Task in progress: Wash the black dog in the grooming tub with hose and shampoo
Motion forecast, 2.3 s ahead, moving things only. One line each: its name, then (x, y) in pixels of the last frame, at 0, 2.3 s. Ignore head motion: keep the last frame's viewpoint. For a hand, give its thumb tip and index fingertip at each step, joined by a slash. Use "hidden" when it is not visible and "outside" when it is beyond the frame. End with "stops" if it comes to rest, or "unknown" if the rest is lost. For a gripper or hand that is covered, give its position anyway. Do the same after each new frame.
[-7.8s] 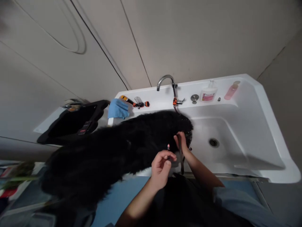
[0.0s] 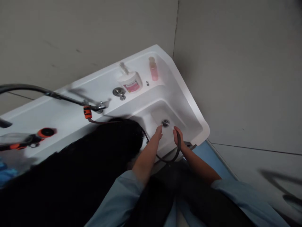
dark flexible water hose: (169, 161) (131, 189)
right hand: (172, 130)/(171, 128) (101, 182)/(96, 173)

